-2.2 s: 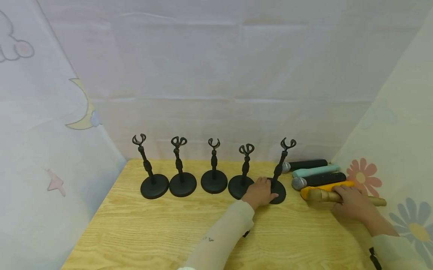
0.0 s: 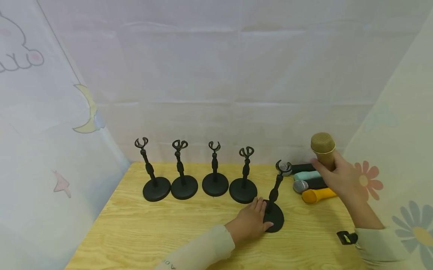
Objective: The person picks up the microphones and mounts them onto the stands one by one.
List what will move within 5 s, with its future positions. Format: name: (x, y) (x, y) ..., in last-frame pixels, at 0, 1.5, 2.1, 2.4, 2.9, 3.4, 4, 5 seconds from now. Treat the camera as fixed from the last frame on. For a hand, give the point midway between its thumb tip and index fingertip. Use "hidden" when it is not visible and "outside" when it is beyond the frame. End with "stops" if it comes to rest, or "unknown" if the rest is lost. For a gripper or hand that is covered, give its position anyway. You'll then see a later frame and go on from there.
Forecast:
gold microphone: (326, 156) (287, 164) (269, 170) (258, 174) (247, 181) (252, 184) (252, 187) (253, 189)
black microphone stand: (274, 196) (250, 213) (243, 217) (243, 217) stops
left hand: (276, 216) (254, 232) (248, 237) (248, 237) stops
right hand: (323, 159) (279, 169) (259, 175) (251, 176) (239, 178) (235, 180) (236, 181) (235, 184)

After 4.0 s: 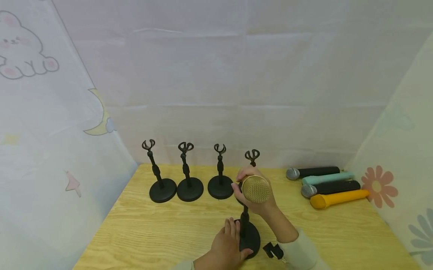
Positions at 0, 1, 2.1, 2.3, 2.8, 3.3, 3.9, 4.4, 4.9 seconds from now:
gold microphone: (256, 189) (257, 191) (257, 193) (257, 195) (257, 194) (248, 195) (254, 202) stops
left hand: (251, 240) (250, 239) (257, 220) (256, 220) (257, 220) (258, 218) (259, 215) (259, 220) (247, 241)
right hand: (239, 183) (239, 186) (239, 187) (240, 186) (239, 186) (240, 188) (240, 195) stops

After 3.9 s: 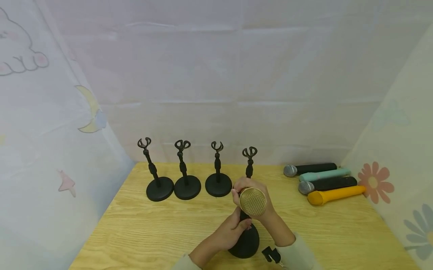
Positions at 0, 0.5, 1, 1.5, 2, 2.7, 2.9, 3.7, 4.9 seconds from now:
gold microphone: (252, 201) (253, 201) (252, 200) (253, 199) (254, 199) (255, 192) (257, 192) (274, 186) (294, 172)
black microphone stand: (244, 218) (244, 218) (244, 218) (244, 220) (243, 219) (245, 216) (246, 215) (261, 210) (278, 198)
left hand: (257, 214) (257, 218) (245, 239) (244, 240) (243, 239) (244, 236) (245, 236) (258, 231) (276, 221)
right hand: (238, 194) (238, 195) (238, 193) (247, 194) (260, 199) (251, 236) (251, 238) (264, 234) (278, 221)

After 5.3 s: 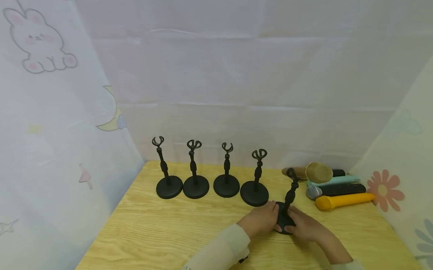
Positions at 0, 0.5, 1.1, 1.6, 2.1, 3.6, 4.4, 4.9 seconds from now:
gold microphone: (307, 173) (310, 169) (309, 163) (307, 158) (306, 153) (304, 148) stops
black microphone stand: (290, 197) (292, 195) (292, 187) (292, 183) (291, 179) (290, 174) stops
left hand: (287, 220) (289, 216) (289, 208) (288, 204) (288, 201) (260, 201) (259, 193) (259, 193)
right hand: (289, 220) (291, 216) (292, 208) (292, 204) (292, 199) (305, 193) (341, 201) (348, 201)

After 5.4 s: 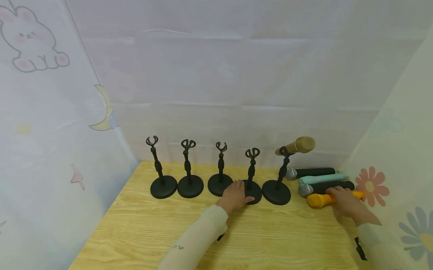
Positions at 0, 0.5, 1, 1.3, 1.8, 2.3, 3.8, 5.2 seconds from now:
orange microphone: (333, 199) (334, 201) (329, 196) (324, 196) (310, 193) (302, 186) (282, 183) (268, 178)
black microphone stand: (252, 172) (251, 172) (250, 176) (249, 178) (248, 181) (246, 186) (241, 198) (239, 207)
left hand: (253, 191) (254, 192) (252, 196) (251, 198) (250, 201) (249, 206) (244, 220) (243, 230)
right hand: (336, 199) (336, 204) (329, 201) (322, 199) (310, 196) (304, 189) (281, 183) (261, 177)

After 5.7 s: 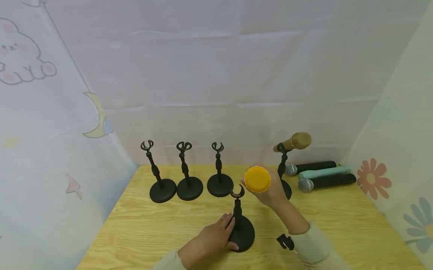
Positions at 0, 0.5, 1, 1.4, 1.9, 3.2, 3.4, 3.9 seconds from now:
orange microphone: (258, 180) (249, 182) (240, 186) (237, 189) (236, 188) (237, 198) stops
black microphone stand: (237, 212) (237, 213) (237, 214) (238, 214) hidden (238, 220) stops
right hand: (250, 179) (239, 181) (232, 184) (228, 185) (230, 185) stops

